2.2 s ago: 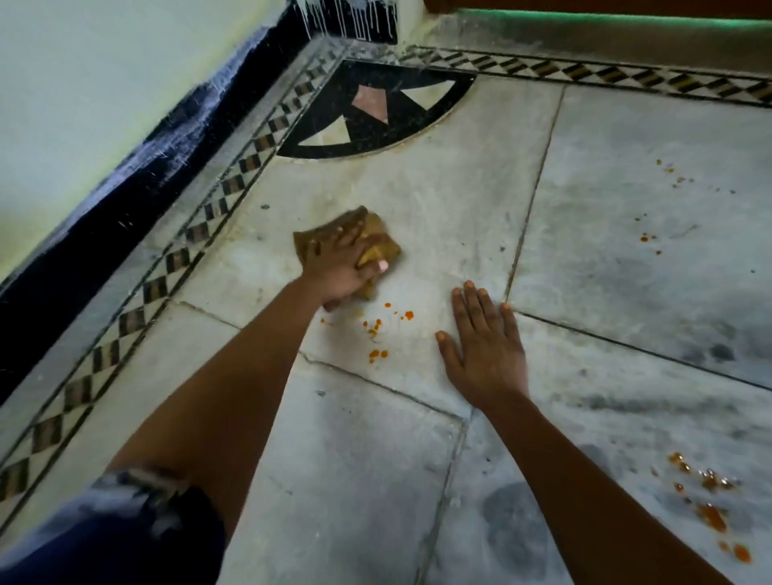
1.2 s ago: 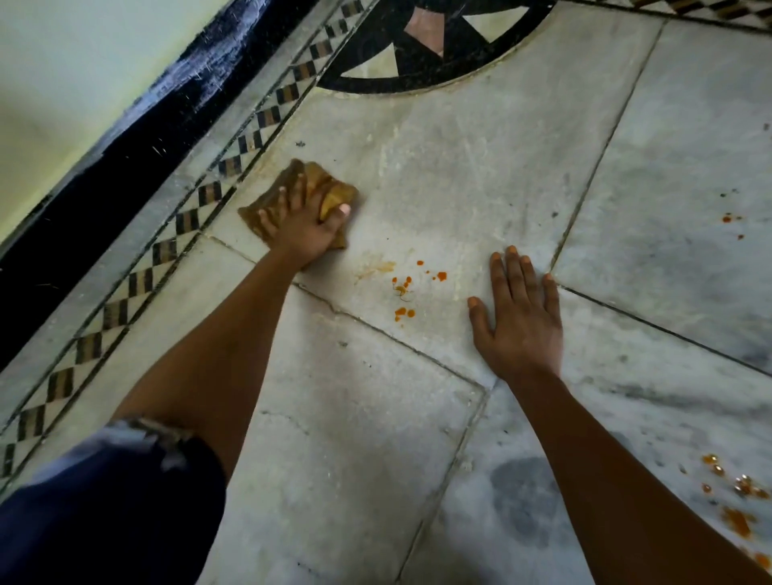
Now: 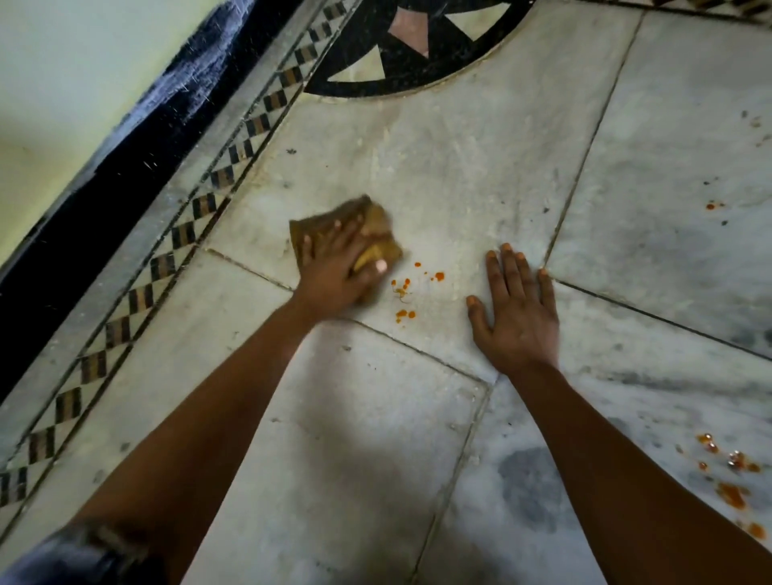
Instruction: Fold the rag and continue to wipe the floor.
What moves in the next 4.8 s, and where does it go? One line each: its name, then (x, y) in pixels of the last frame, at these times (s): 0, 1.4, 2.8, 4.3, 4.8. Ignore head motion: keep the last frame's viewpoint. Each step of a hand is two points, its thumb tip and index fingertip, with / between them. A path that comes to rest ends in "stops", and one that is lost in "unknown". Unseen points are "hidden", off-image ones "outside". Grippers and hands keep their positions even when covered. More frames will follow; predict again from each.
mustard-brown rag: (346, 245) (402, 243) (341, 267) (346, 233) (508, 353)
left hand: (383, 260)/(377, 224) (453, 265)/(437, 225) (384, 283)/(371, 241) (388, 253)/(375, 215) (533, 323)/(531, 305)
right hand: (472, 295)/(494, 254) (492, 314)/(515, 276) (493, 315)/(518, 273) (492, 317)/(515, 271) (639, 345)/(638, 295)

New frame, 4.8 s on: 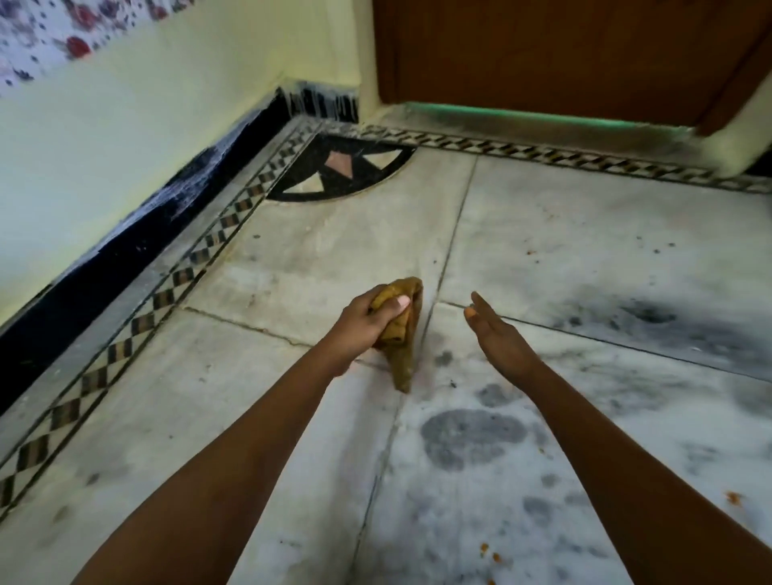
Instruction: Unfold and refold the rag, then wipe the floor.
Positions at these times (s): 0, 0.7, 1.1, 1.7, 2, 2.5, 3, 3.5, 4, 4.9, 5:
mustard-brown rag: (398, 323) outside (765, 358) outside (712, 306) (695, 339) (702, 342) (669, 364) (713, 392) outside outside
left hand: (405, 299)/(407, 295) outside outside outside (771, 180)/(743, 196) (612, 282)/(646, 245) (487, 213)/(508, 219) (686, 216)/(678, 179) (720, 223)/outside (662, 254)/(691, 238) (741, 316)/(731, 247)
right hand: (463, 307)/(467, 289) outside/(769, 266) outside/(765, 296) outside/(771, 246) outside/(738, 222) outside outside outside (771, 226)/outside outside outside

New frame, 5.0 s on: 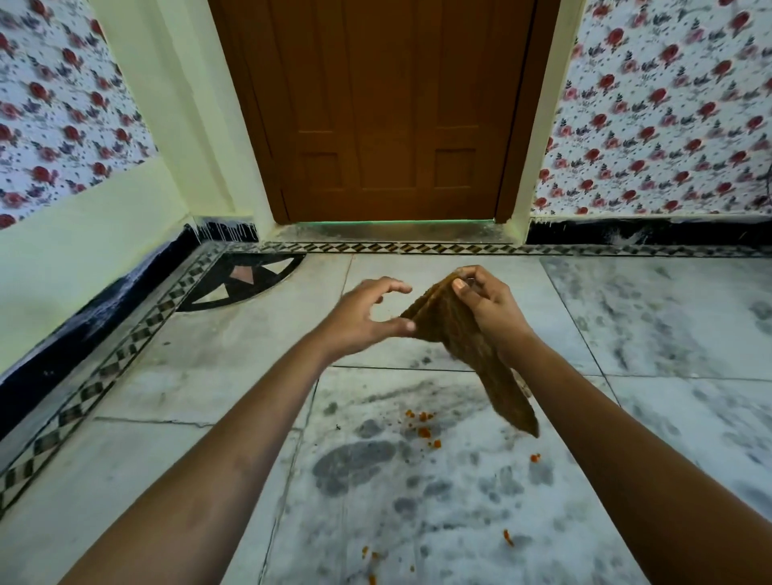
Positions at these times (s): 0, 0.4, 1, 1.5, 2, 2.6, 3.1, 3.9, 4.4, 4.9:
mustard-brown rag: (468, 341) (421, 355) (433, 258) (390, 347) (393, 344) (409, 326) (364, 356) (372, 308) (381, 316) (386, 325)
left hand: (416, 322)/(414, 289) (417, 299)/(416, 301) (368, 189)/(379, 182) (336, 291)/(329, 280) (395, 289)/(400, 314) (398, 302)/(406, 314) (359, 348)/(363, 349) (366, 310)/(364, 299) (398, 309)/(387, 296) (405, 328)/(397, 314)
right hand: (454, 277)/(445, 280) (444, 276)/(432, 281) (454, 328)/(416, 341) (438, 336)/(437, 339) (439, 272)/(405, 303) (422, 312)/(422, 327) (425, 337)/(435, 333) (484, 337)/(505, 322) stops

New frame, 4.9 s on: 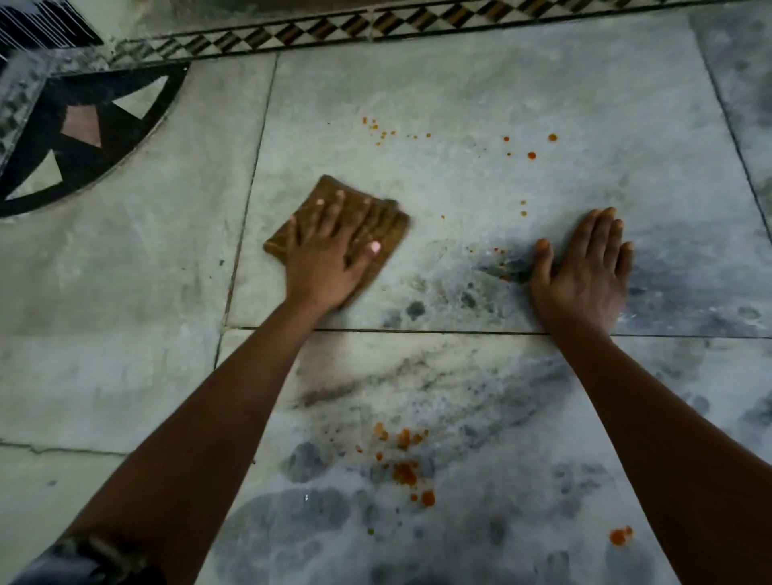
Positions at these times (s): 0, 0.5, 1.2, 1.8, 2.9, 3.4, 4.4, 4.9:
mustard-brown rag: (338, 233) (328, 227) (346, 182) (390, 147) (411, 149) (407, 163) (497, 118) (494, 129)
left hand: (375, 239)/(360, 201) (362, 230)/(347, 190) (388, 183)/(371, 144) (427, 155)/(418, 115) (445, 162)/(438, 121) (451, 178)/(437, 138) (546, 121)/(530, 90) (536, 136)/(528, 103)
right hand: (546, 244)/(602, 211) (545, 243)/(599, 211) (545, 242)/(600, 211) (545, 241)/(599, 209) (544, 242)/(597, 212) (534, 242)/(600, 210) (604, 256)/(659, 213) (605, 255)/(659, 214)

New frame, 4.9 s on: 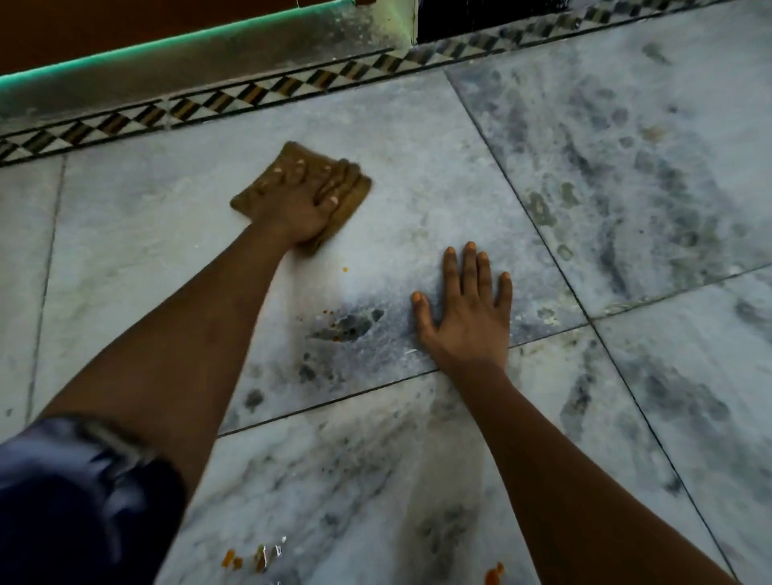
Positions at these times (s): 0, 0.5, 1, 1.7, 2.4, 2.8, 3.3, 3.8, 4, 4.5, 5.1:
mustard-brown rag: (303, 193) (294, 201) (271, 266) (275, 297) (277, 337) (181, 324) (166, 348) (187, 369) (182, 307) (50, 492) outside
left hand: (340, 193)/(329, 164) (321, 208)/(317, 177) (303, 289)/(291, 238) (319, 312)/(306, 265) (323, 361)/(308, 311) (234, 327)/(201, 289) (216, 350)/(179, 310) (231, 396)/(210, 341) (227, 316)/(204, 282) (8, 515)/(33, 442) outside
right hand: (420, 292)/(455, 244) (420, 292)/(455, 243) (418, 294)/(455, 245) (403, 353)/(432, 303) (385, 378)/(414, 320) (389, 375)/(418, 322) (388, 377)/(417, 319) (387, 381)/(416, 319) (382, 381)/(412, 318) (369, 468)/(399, 395) outside/(373, 537)

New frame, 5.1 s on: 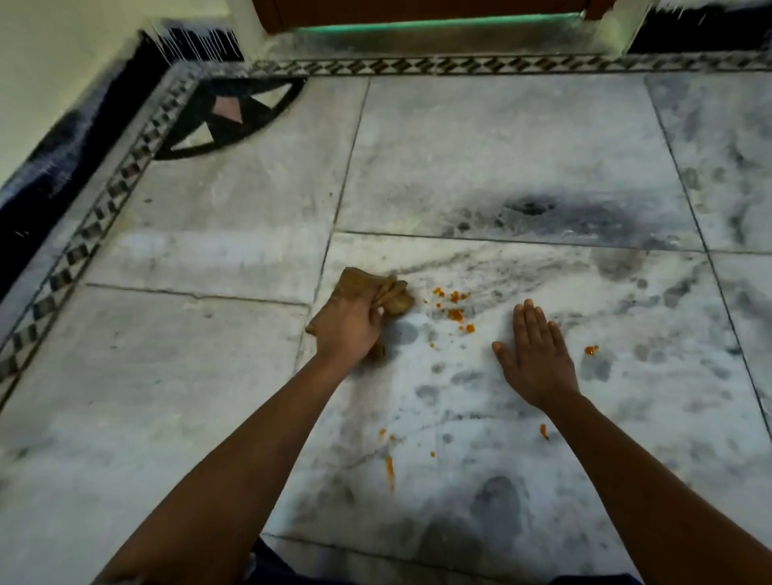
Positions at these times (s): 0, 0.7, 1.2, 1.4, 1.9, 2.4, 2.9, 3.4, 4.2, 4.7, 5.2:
mustard-brown rag: (361, 308) (385, 323) (398, 329) (388, 278) (402, 303) (411, 321) (411, 318) (422, 328) (422, 282) (472, 290) (530, 314)
left hand: (378, 300)/(374, 283) (414, 338)/(413, 299) (427, 344)/(420, 306) (420, 280)/(406, 247) (426, 308)/(421, 272) (436, 337)/(433, 297) (438, 339)/(437, 303) (451, 354)/(447, 318) (456, 286)/(442, 254) (507, 299)/(502, 268) (556, 346)/(563, 309)
right hand: (498, 343)/(522, 306) (498, 345)/(523, 309) (496, 343)/(524, 310) (497, 344)/(524, 307) (501, 343)/(526, 309) (506, 358)/(528, 328) (507, 361)/(528, 323) (505, 358)/(527, 327) (517, 371)/(540, 338) (620, 408)/(663, 379) (621, 411)/(663, 383)

